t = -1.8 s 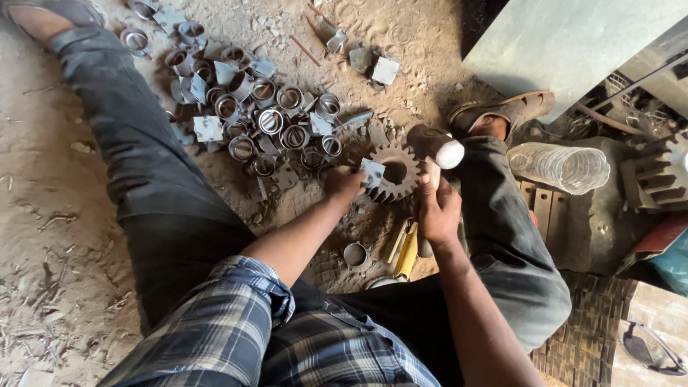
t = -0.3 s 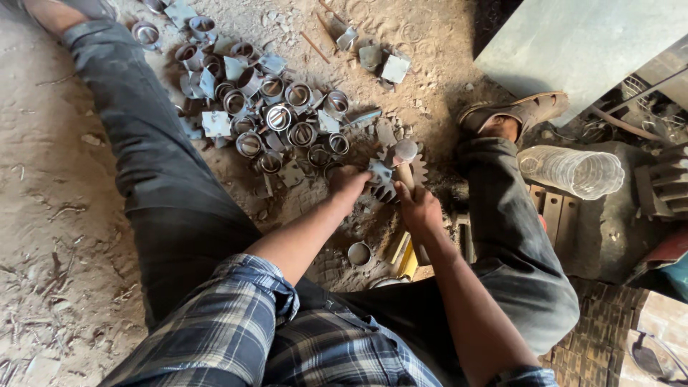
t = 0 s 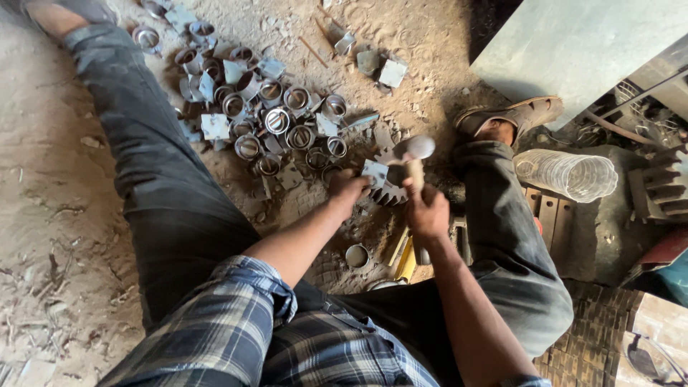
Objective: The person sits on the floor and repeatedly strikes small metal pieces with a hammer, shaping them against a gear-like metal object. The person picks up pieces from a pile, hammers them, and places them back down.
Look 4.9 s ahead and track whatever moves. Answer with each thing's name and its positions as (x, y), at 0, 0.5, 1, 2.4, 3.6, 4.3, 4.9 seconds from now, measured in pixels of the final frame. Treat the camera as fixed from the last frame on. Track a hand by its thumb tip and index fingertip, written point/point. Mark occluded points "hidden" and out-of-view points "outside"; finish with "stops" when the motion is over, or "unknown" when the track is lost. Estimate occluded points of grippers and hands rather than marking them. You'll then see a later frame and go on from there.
wooden-handled hammer: (415, 175) (413, 177) (407, 181) (401, 179) (408, 184) (406, 182) (429, 172)
right hand: (408, 180)/(408, 197) (405, 184)/(406, 203) (399, 187)/(404, 206) (396, 188)/(401, 206) (402, 192)/(404, 211) (400, 192)/(410, 210) (422, 179)/(416, 173)

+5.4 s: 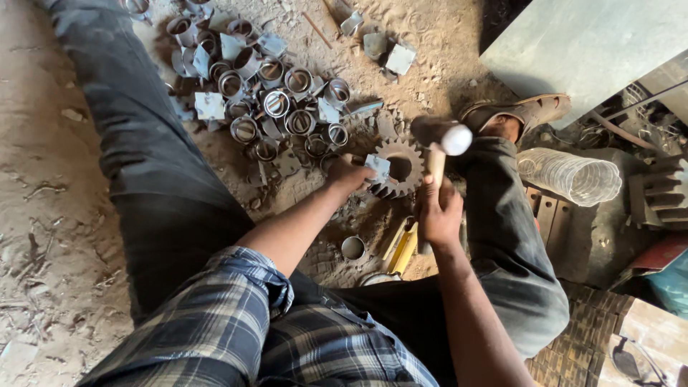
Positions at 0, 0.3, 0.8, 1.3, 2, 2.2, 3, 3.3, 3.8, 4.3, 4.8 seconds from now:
wooden-handled hammer: (435, 166) (403, 175) (411, 167) (411, 180) (414, 176) (412, 175) (410, 169) (433, 170) (404, 181) (419, 168) (406, 176)
right hand: (430, 180)/(423, 196) (400, 193)/(398, 181) (407, 183)/(403, 198) (406, 194)/(411, 209) (405, 187)/(410, 207) (403, 186)/(409, 204) (405, 184)/(407, 194) (421, 179)/(418, 191) (395, 193)/(403, 211) (410, 183)/(410, 200) (399, 190)/(404, 208)

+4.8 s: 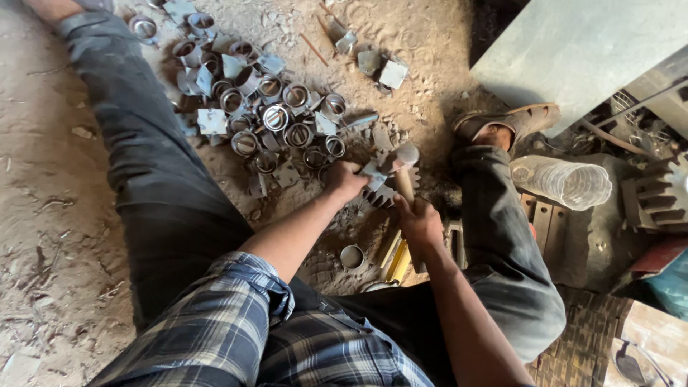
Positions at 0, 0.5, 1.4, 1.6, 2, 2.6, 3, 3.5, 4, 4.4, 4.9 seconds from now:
wooden-handled hammer: (404, 184) (395, 186) (430, 172) (398, 180) (414, 173) (416, 182) (418, 184) (414, 184) (394, 191) stops
metal ring with square plate: (372, 175) (372, 181) (366, 178) (369, 178) (369, 179) (367, 175) (369, 144) (354, 50) stops
metal ring with square plate: (296, 97) (296, 97) (296, 97) (296, 97) (296, 97) (296, 97) (296, 97) (296, 97) (296, 97) (299, 103) (304, 112)
left hand: (374, 180)/(363, 174) (370, 183)/(363, 179) (363, 180)/(363, 180) (365, 181)/(358, 186) (366, 182)/(357, 183) (365, 179)/(361, 181) (369, 145)/(366, 143) (343, 119)/(338, 131) (313, 118)/(307, 115) (297, 111)/(317, 86) (326, 121)/(316, 103)
right hand: (398, 198)/(403, 216) (392, 196)/(398, 209) (423, 182)/(416, 195) (392, 197)/(397, 189) (404, 189)/(407, 193) (404, 196)/(413, 211) (407, 203)/(420, 210) (403, 202)/(413, 206) (392, 215)/(393, 209) (392, 214)/(391, 188) (388, 209)/(395, 214)

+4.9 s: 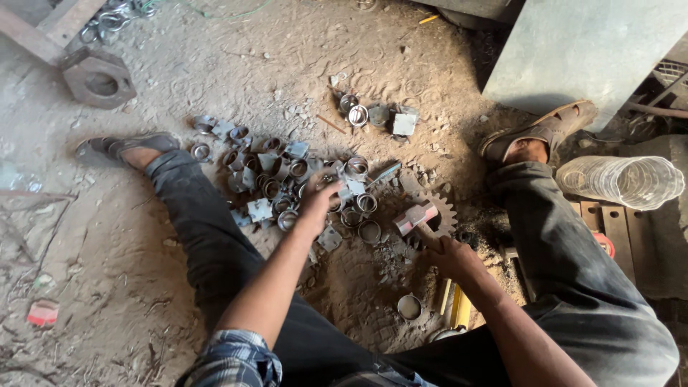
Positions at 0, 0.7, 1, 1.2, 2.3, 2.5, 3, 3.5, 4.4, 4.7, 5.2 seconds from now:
wooden-handled hammer: (426, 232) (441, 231) (459, 217) (458, 225) (450, 221) (461, 211) (445, 225) (438, 225) (439, 223) (437, 223) (433, 226)
metal ring with square plate: (326, 182) (368, 206) (389, 219) (408, 223) (408, 218) (410, 220) (413, 218) (416, 217) (410, 214) (412, 217) (415, 219)
left hand: (342, 185)/(332, 172) (361, 211)/(364, 201) (386, 220)/(390, 215) (408, 225)/(406, 220) (405, 223)/(402, 224) (406, 223)/(402, 223) stops
right hand: (423, 250)/(435, 252) (438, 236)/(438, 253) (447, 225)/(452, 244) (444, 234)/(448, 247) (440, 229)/(443, 246) (458, 219)/(454, 234) (441, 228)/(447, 250) (431, 228)/(448, 249) (435, 225)/(435, 235) (434, 229)/(440, 250) (428, 232)/(438, 257)

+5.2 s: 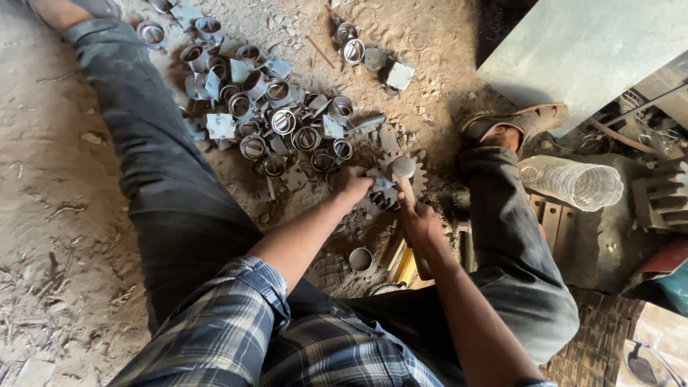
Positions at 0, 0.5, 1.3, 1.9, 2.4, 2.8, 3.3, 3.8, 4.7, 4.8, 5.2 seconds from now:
wooden-handled hammer: (406, 190) (407, 188) (419, 187) (406, 184) (411, 179) (415, 187) (430, 180) (405, 189) (415, 187) (426, 182) (411, 189)
right hand: (401, 195)/(402, 221) (407, 192)/(403, 220) (416, 188)/(411, 210) (400, 191)/(405, 215) (407, 185)/(405, 204) (406, 188)/(407, 200) (427, 185)/(416, 200) (400, 197)/(405, 220) (414, 194)/(409, 210) (421, 189)/(414, 204) (397, 200)/(403, 217)

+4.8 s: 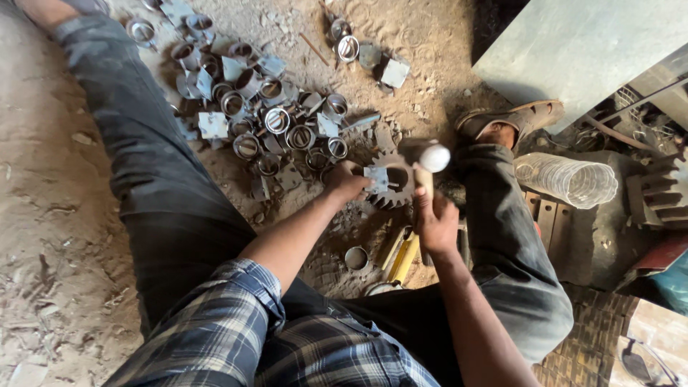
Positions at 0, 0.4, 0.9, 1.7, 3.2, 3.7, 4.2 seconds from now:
wooden-handled hammer: (425, 182) (409, 188) (429, 180) (406, 185) hidden hidden hidden
right hand: (419, 188)/(413, 204) (396, 200)/(402, 216) (416, 191)/(418, 208) (403, 197)/(403, 210) unknown

